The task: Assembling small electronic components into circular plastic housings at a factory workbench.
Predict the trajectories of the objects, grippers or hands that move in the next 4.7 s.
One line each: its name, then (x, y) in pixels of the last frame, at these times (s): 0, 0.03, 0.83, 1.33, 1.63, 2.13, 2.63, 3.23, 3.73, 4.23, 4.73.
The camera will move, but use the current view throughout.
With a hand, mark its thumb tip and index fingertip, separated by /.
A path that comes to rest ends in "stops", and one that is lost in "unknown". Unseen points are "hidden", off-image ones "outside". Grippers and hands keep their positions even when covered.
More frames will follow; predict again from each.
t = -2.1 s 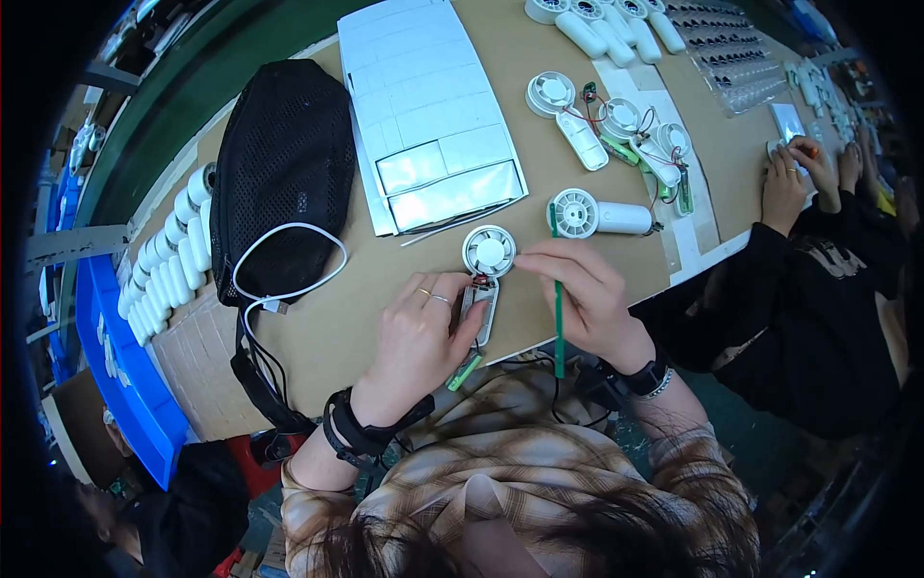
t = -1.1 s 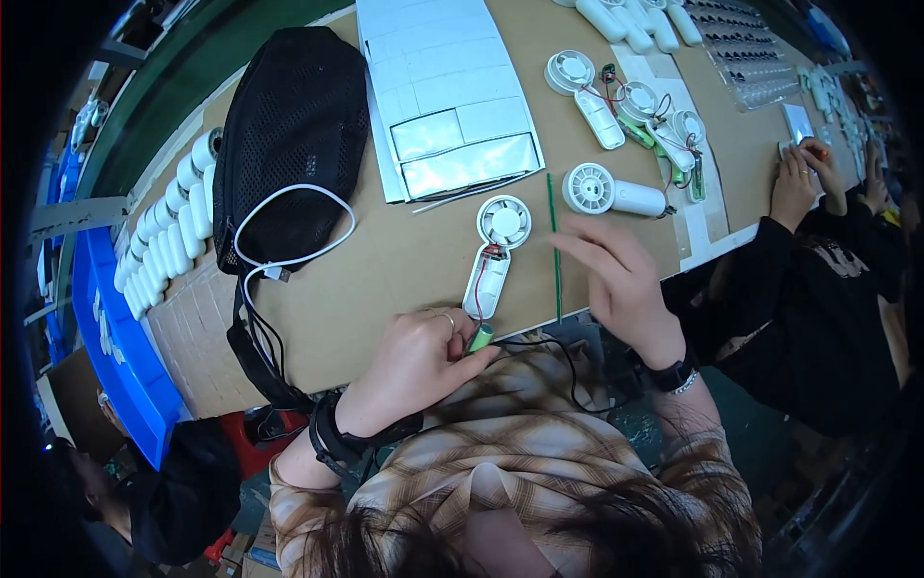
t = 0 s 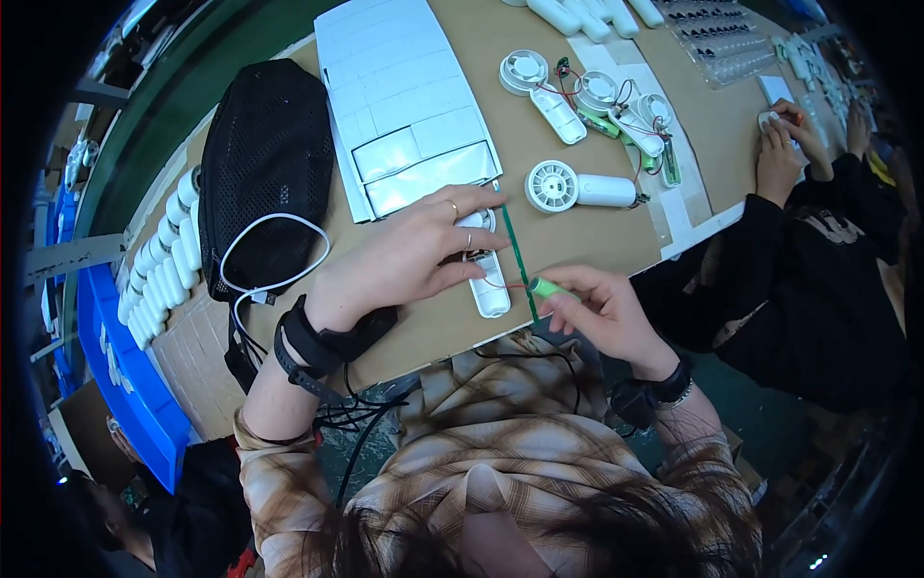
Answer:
white handheld fan housing: (482, 262) (484, 261) (478, 277) (477, 277) (475, 276) (475, 277) (475, 280) (475, 279) (473, 280) stops
green cylindrical battery: (550, 290) (553, 284) (562, 275) (534, 289) (516, 284) (508, 290) (499, 290) (499, 296) (494, 278) (493, 285) (507, 290)
left hand: (472, 279)/(508, 237) (473, 281)/(508, 239) (461, 295)/(480, 272) (476, 303)/(485, 278) (473, 297)/(481, 276) (476, 302)/(479, 274) (474, 302)/(477, 274) (468, 300)/(476, 277) (469, 299)/(478, 276) (471, 295)/(479, 277) (471, 290)/(475, 272)
right hand: (552, 300)/(531, 281) (556, 295)/(535, 276) (559, 284)/(543, 256) (534, 303)/(524, 279) (519, 297)/(509, 270) (511, 296)/(509, 278) (495, 311)/(493, 283) (493, 301)/(492, 281) (503, 298)/(493, 289) (505, 301)/(495, 292) (502, 295)/(499, 276)

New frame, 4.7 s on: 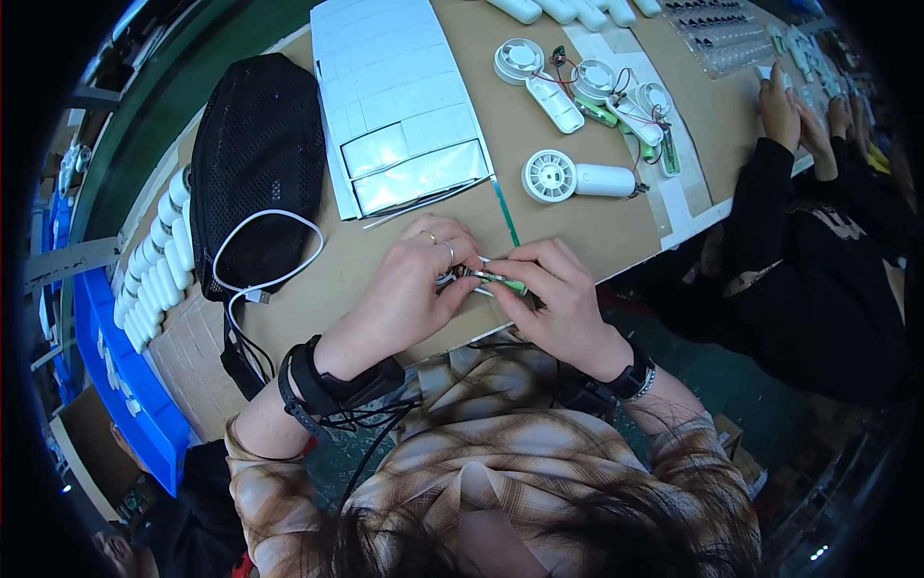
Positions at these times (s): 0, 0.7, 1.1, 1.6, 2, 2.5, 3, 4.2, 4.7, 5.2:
green cylindrical battery: (504, 282) (486, 272) (498, 276) (497, 280) (496, 278) (498, 279) (485, 278) (491, 279) stops
right hand: (499, 288)/(496, 268) (502, 288)/(496, 276) (528, 289)/(525, 269) (525, 293)/(528, 278) (518, 292)/(522, 277) (502, 287)/(513, 272) (495, 287)/(505, 268) (504, 290)/(515, 285) (507, 288)/(512, 278) (516, 288)/(512, 272)

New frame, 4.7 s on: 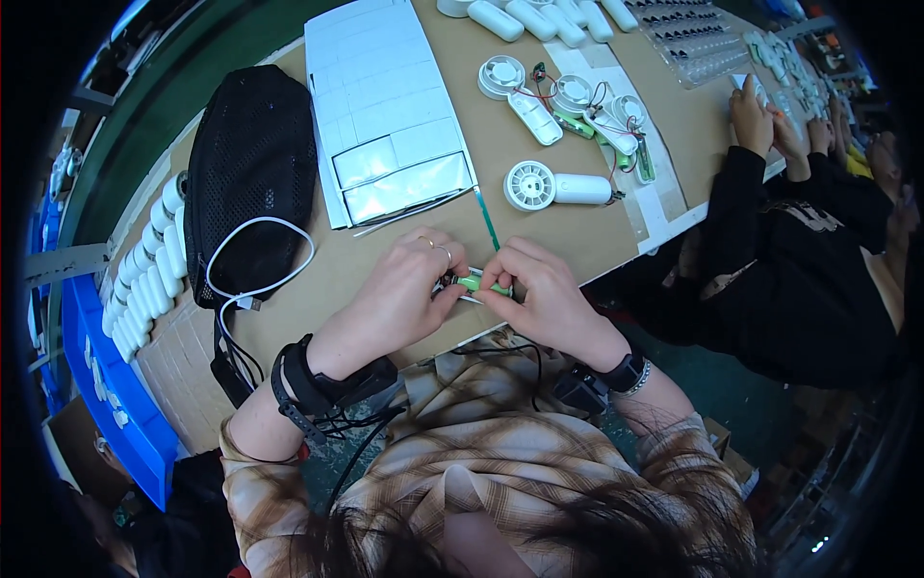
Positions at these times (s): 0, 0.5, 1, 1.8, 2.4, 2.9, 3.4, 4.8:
thin green stick tool: (494, 240) (494, 240) (504, 245) (520, 236) (568, 236) (563, 292) (528, 326) (542, 334)
right hand: (490, 296)/(496, 285) (499, 295)/(496, 279) (519, 266)/(512, 243) (552, 258)/(533, 230) (566, 247)/(558, 230) (532, 292)/(513, 287) (519, 314)/(498, 300) (526, 323)/(512, 318)

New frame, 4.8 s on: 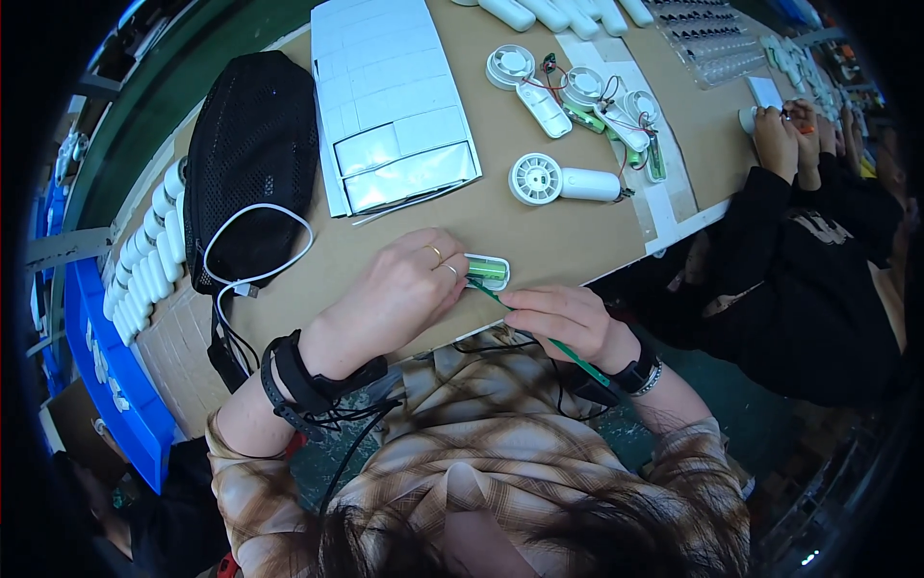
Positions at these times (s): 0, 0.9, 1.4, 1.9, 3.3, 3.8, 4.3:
white handheld fan housing: (465, 269) (460, 267) (453, 271) (464, 270) (442, 266) stops
thin green stick tool: (541, 332) (599, 301) (546, 227) (521, 222) stops
white sheet of adhesive pads: (391, 98) (391, 98) (391, 98) (391, 98) (382, 76) (378, 71) (376, 72)
left hand: (455, 289)/(461, 273) (426, 298)/(458, 262) (418, 302)/(451, 270) (440, 297)/(463, 266) (355, 126)/(372, 110) (367, 132)/(383, 111) (376, 145)/(386, 116)
right hand: (526, 320)/(512, 315) (559, 298)/(549, 288) (572, 229)/(551, 203) (545, 93)/(538, 75) (427, 113)/(417, 68) (419, 125)/(401, 86) (417, 130)/(404, 97)

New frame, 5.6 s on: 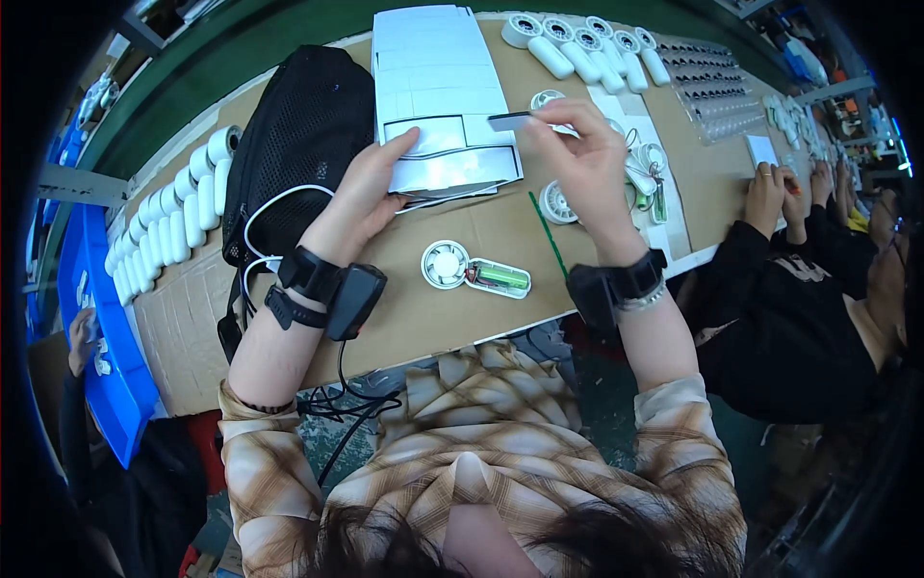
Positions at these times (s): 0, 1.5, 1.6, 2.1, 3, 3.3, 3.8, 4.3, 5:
small white adhesive pad: (510, 121) (520, 286) (510, 287) (500, 284) (503, 286) (500, 285) (493, 283) (489, 284) (485, 286)
left hand: (417, 129)/(426, 137) (481, 303)/(487, 246) (475, 310)/(487, 258) (473, 299)/(481, 265) (462, 302)/(490, 278) (453, 302)/(489, 281) (454, 301)/(489, 279) (448, 299)/(484, 281) (454, 302)/(473, 272)
right hand: (531, 132)/(533, 121) (541, 303)/(538, 287) (534, 303)/(529, 289) (522, 300)/(516, 287) (516, 299)/(516, 291) (515, 299)/(514, 290) (514, 305)/(506, 281) (506, 309)/(500, 272) (492, 302)/(494, 282)

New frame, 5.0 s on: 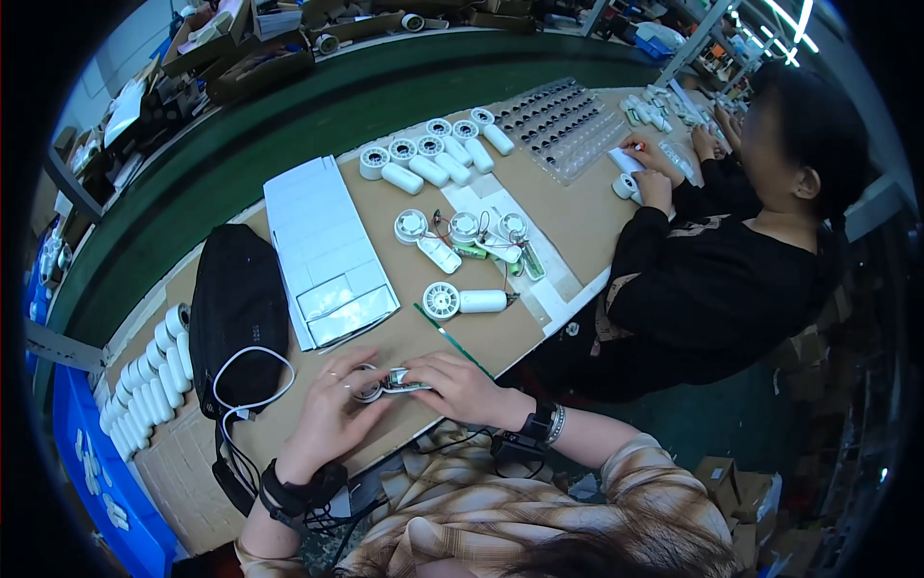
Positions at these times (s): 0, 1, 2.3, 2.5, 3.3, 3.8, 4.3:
white handheld fan housing: (390, 383) (547, 188) (537, 192) stops
white handheld fan housing: (427, 241) (427, 241) (376, 319) (360, 340) (290, 368) (278, 358) (314, 352)
small round green circuit board: (436, 217) (436, 217) (387, 299) (376, 316) (358, 328) (352, 349) hidden
green cylindrical battery: (469, 251) (469, 251) (413, 288) (411, 295) hidden hidden hidden
left hand: (384, 402)/(389, 375) (343, 385)/(342, 361) (386, 327)/(376, 301) (359, 333)/(356, 314) (297, 363)/(283, 341) (287, 352)/(268, 331) (338, 356)/(306, 324)
right hand: (420, 394)/(414, 377) (553, 212)/(560, 200) (404, 353)/(406, 303) (406, 346)/(395, 307) (373, 339)/(358, 315) (369, 364)/(348, 351) (362, 386)/(345, 378)

